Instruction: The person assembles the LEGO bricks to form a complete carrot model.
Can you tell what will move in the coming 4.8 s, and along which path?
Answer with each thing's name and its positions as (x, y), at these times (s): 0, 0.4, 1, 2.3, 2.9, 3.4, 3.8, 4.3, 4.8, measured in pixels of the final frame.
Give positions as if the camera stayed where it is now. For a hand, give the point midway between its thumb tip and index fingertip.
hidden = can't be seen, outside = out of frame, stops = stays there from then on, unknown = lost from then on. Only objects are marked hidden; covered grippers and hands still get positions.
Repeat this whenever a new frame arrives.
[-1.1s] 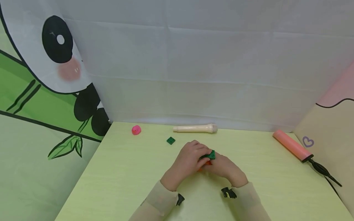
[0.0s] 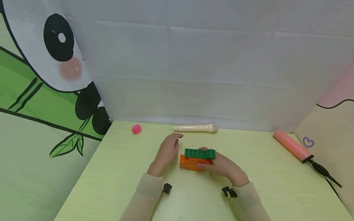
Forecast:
orange and green LEGO carrot model: (196, 160) (195, 162) (193, 167) (188, 174) (192, 171) (194, 169) stops
small green square LEGO brick: (211, 153) (211, 156) (209, 161) (205, 168) (208, 166) stops
small green square LEGO brick: hidden hidden hidden (168, 153) (176, 152) (180, 157) stops
left hand: (177, 139) (171, 144) (167, 149) (165, 153) (172, 152) (177, 158) (177, 158) (181, 159) (182, 159)
right hand: (191, 159) (190, 161) (189, 168) (189, 173) (191, 170) stops

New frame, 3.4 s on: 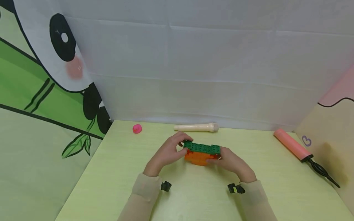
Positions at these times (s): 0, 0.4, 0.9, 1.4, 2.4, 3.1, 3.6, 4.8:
small green square LEGO brick: (188, 144) (188, 144) (189, 144) (190, 145) (191, 145) (192, 147) (195, 147) (195, 143)
left hand: (185, 145) (186, 145) (189, 146) stops

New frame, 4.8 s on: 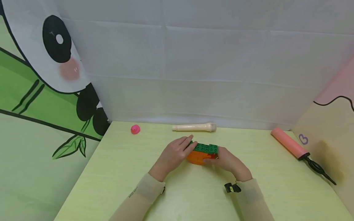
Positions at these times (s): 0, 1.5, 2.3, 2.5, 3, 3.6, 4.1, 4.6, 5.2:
small green square LEGO brick: (213, 149) (213, 148) (212, 148) (212, 148) (213, 147) (212, 137) (210, 138) (209, 141) (208, 143)
small green square LEGO brick: (191, 143) hidden (187, 144) (187, 144) (188, 144) (189, 135) (189, 137) (189, 140) (188, 141)
left hand: (188, 145) (196, 150) (185, 142) (182, 147) (180, 154) (182, 150) (181, 154) stops
right hand: (198, 156) (198, 156) (198, 155) (200, 156) (209, 157) (207, 152) stops

